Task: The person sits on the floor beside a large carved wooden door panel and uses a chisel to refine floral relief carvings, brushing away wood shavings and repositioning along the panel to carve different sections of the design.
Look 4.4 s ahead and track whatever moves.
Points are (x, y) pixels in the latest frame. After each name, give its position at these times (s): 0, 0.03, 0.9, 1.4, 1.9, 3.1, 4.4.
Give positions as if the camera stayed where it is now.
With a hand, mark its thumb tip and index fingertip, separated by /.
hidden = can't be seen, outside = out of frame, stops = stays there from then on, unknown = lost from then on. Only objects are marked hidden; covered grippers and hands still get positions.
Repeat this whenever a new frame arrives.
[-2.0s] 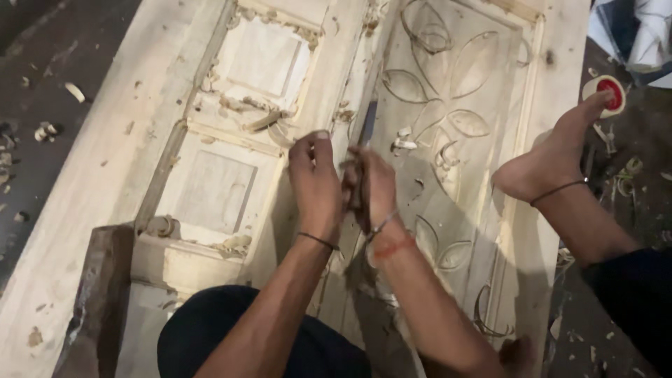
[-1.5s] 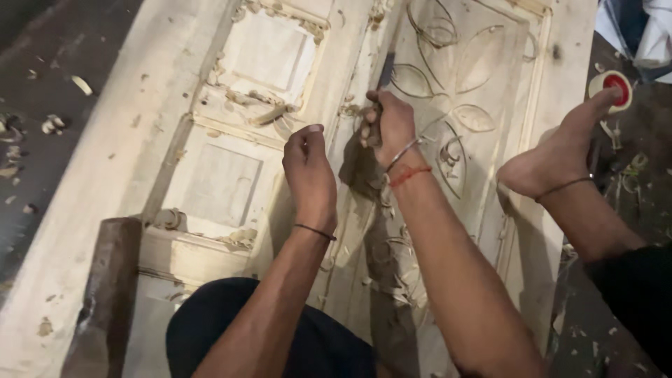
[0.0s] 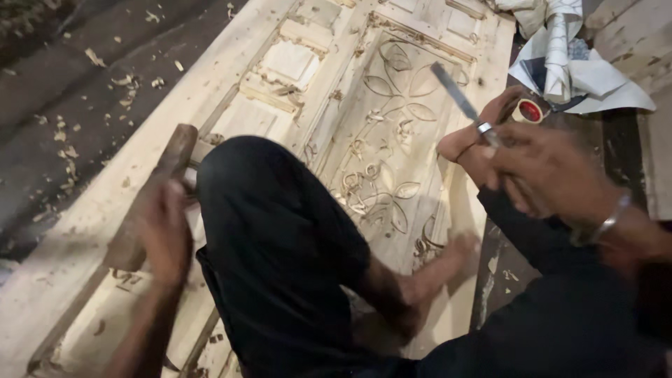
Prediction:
steel chisel with dark handle: (484, 127) (492, 127) (379, 123) (344, 121) (326, 66) (356, 84) (380, 90)
left hand: (173, 193)/(191, 195) (181, 210)/(198, 211) (201, 340)/(167, 325) (212, 316)/(178, 301) (171, 318)/(150, 314) (373, 163)/(368, 139) (401, 110)/(402, 125)
right hand: (488, 154)/(480, 155) (495, 153)/(488, 155) (365, 56)/(362, 46) (362, 112)/(347, 110) (350, 62)/(342, 58) (373, 78)/(366, 79) (399, 80)/(381, 85)

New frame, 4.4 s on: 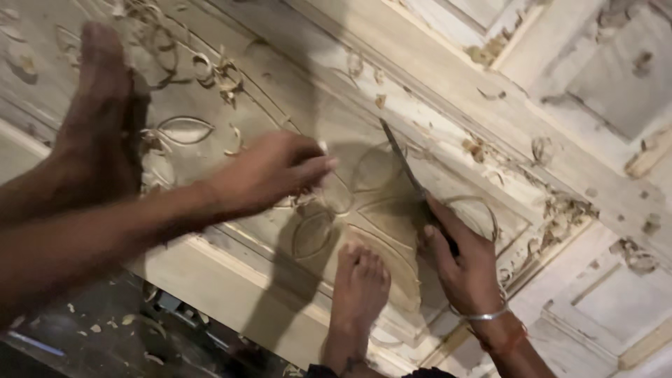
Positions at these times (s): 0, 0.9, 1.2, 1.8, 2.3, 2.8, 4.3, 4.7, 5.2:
steel chisel with dark handle: (422, 193) (426, 183) (431, 183) (435, 183) (443, 184) (440, 186) (429, 173) (420, 165) (420, 162)
left hand: (373, 218)/(357, 215) (422, 167)/(420, 177) (422, 162)/(427, 171) (430, 159)/(434, 169) (437, 162)/(436, 174) (431, 156)/(431, 165) (417, 148)/(418, 160) (412, 139)/(415, 149) (408, 133)/(407, 143)
right hand: (429, 230)/(433, 199) (441, 226)/(446, 193) (445, 228)/(452, 197) (444, 225)/(452, 194) (454, 225)/(462, 195) (446, 219)/(453, 189) (436, 204)/(443, 176) (434, 200)/(440, 171) (426, 190)/(430, 161)

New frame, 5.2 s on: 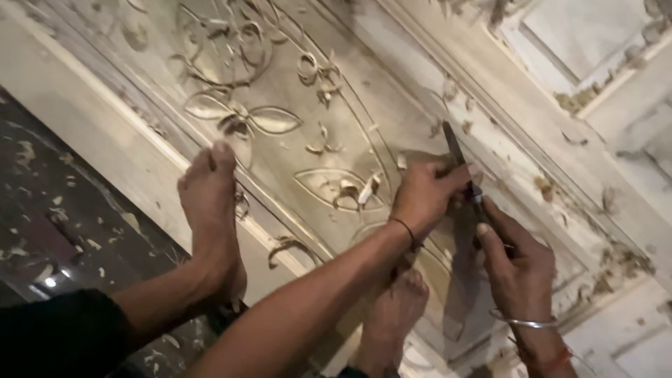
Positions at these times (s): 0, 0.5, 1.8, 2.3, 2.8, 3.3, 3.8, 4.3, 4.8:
steel chisel with dark handle: (474, 192) (471, 195) (461, 201) (450, 191) (456, 190) (454, 180) (462, 189) (476, 200) (460, 183)
left hand: (467, 162)/(460, 172) (468, 167)/(469, 183) (456, 178)/(453, 190) (448, 167)/(450, 179) (447, 164)/(445, 169) (449, 154)/(450, 170) (456, 159)/(447, 172) (469, 168)/(466, 182) (451, 156)/(447, 170)
right hand: (477, 219)/(484, 192) (478, 232)/(485, 205) (465, 236)/(473, 210) (459, 227)/(467, 203) (459, 218)/(467, 196) (463, 218)/(470, 195) (464, 210)/(473, 188) (480, 227)/(486, 203) (466, 208)/(472, 185)

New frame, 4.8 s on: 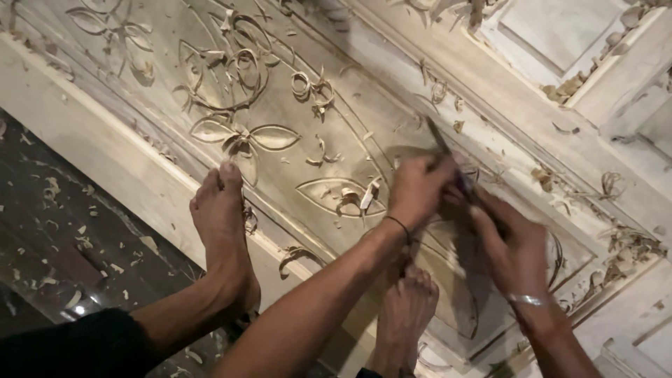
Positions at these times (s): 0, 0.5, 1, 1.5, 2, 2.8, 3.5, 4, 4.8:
steel chisel with dark handle: (462, 182) (455, 179) (446, 177) (461, 195) (453, 182) (450, 181) (444, 172) (446, 174) (438, 174)
left hand: (450, 155)/(448, 170) (447, 153)/(449, 171) (442, 153)/(441, 173) (458, 169)/(455, 188) (451, 158)/(452, 179) (446, 157)/(445, 180) (439, 150)/(439, 169) (440, 150)/(437, 171) (432, 149)/(431, 170)
right hand: (469, 206)/(474, 182) (465, 210)/(471, 185) (457, 210)/(463, 187) (468, 228)/(474, 202) (467, 218)/(472, 193) (461, 213)/(467, 190) (455, 204)/(461, 180) (454, 207)/(460, 183) (446, 207)/(452, 182)

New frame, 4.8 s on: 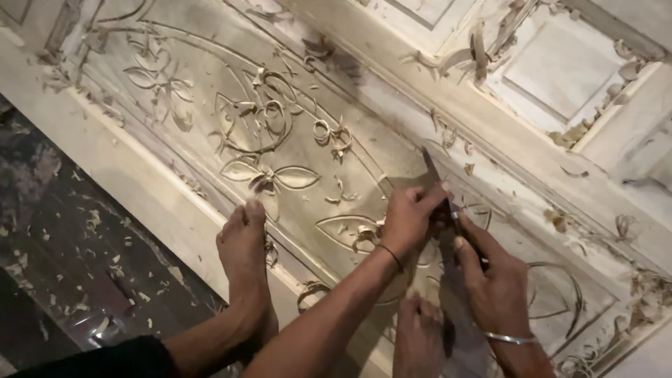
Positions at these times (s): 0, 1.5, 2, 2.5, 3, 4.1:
steel chisel with dark handle: (453, 211) (453, 217) (454, 216) (452, 214) (440, 202) (437, 196)
left hand: (446, 186)/(446, 206) (445, 191)/(440, 206) (448, 193)/(447, 213) (444, 188)/(430, 207) (435, 179)/(434, 196) (429, 172)/(434, 188)
right hand: (461, 244)/(466, 219) (458, 245)/(464, 220) (462, 252)/(467, 225) (456, 242)/(461, 218) (450, 234)/(453, 209) (448, 226)/(451, 202)

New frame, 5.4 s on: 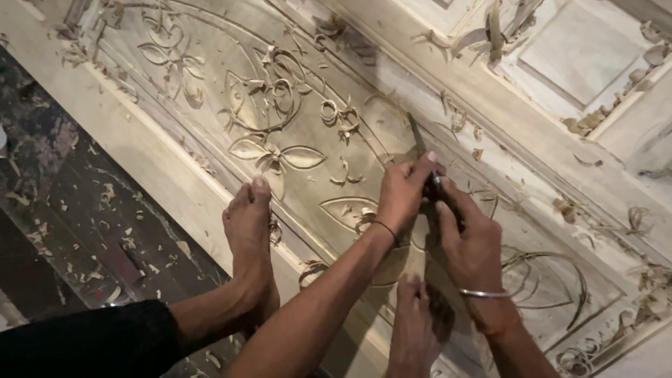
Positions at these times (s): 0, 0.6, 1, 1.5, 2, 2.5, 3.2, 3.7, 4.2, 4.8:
steel chisel with dark handle: (435, 178) (439, 188) (440, 190) (435, 182) (432, 177) (452, 182) (515, 193) (443, 186) (426, 177) (424, 177)
left hand: (434, 163)/(442, 175) (436, 164)/(444, 182) (439, 166)/(445, 182) (434, 158)/(441, 175) (428, 156)/(435, 172) (409, 126)/(409, 118) (381, 127)/(363, 90) (372, 115)/(368, 106) (430, 166)/(417, 158) (421, 160)/(413, 156)
right hand: (445, 210)/(451, 186) (446, 218)/(451, 193) (444, 216)/(449, 191) (443, 211)/(447, 187) (440, 201)/(444, 178) (453, 212)/(462, 189) (504, 221)/(516, 202) (453, 219)/(460, 191) (431, 205)/(436, 178) (427, 202)/(432, 175)

